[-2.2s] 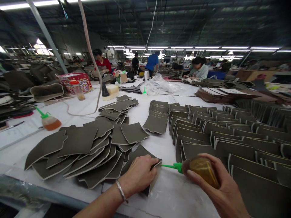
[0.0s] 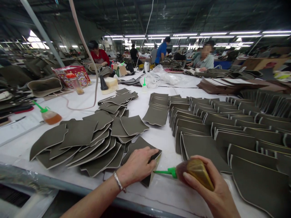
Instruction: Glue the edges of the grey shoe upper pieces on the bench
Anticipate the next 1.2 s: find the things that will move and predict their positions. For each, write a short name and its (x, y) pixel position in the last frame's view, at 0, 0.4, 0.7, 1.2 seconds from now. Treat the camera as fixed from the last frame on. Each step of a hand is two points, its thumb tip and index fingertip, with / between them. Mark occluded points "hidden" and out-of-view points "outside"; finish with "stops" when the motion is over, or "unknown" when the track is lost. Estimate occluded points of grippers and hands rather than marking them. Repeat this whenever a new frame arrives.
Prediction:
amber glue bottle with green nozzle: (193, 174) (193, 178) (194, 167) (197, 160)
right hand: (187, 171)/(192, 161) (186, 175)/(191, 164) (187, 165)/(195, 154) (189, 159)/(197, 150)

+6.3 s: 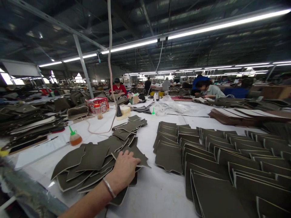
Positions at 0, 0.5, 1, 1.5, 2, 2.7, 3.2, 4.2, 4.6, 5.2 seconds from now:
amber glue bottle with green nozzle: hidden hidden hidden outside outside outside (206, 217) outside outside outside
grey shoe upper piece: (135, 157) outside outside (149, 200) (148, 194) (147, 191) (147, 189) (148, 190) stops
left hand: (133, 164)/(140, 165) outside outside outside outside/(157, 207) (154, 200)/(165, 196) (156, 202)/(165, 194) (158, 204)/(165, 195) (158, 205)/(165, 195) (157, 204)/(164, 193)

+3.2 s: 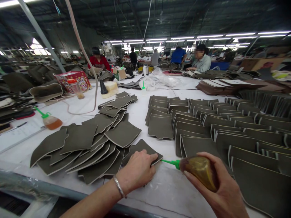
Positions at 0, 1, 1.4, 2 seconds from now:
amber glue bottle with green nozzle: (198, 170) (199, 170) (197, 176) (192, 186)
right hand: (189, 168)/(197, 156) (190, 169)/(197, 159) (190, 172)/(196, 163) (185, 181)/(191, 170)

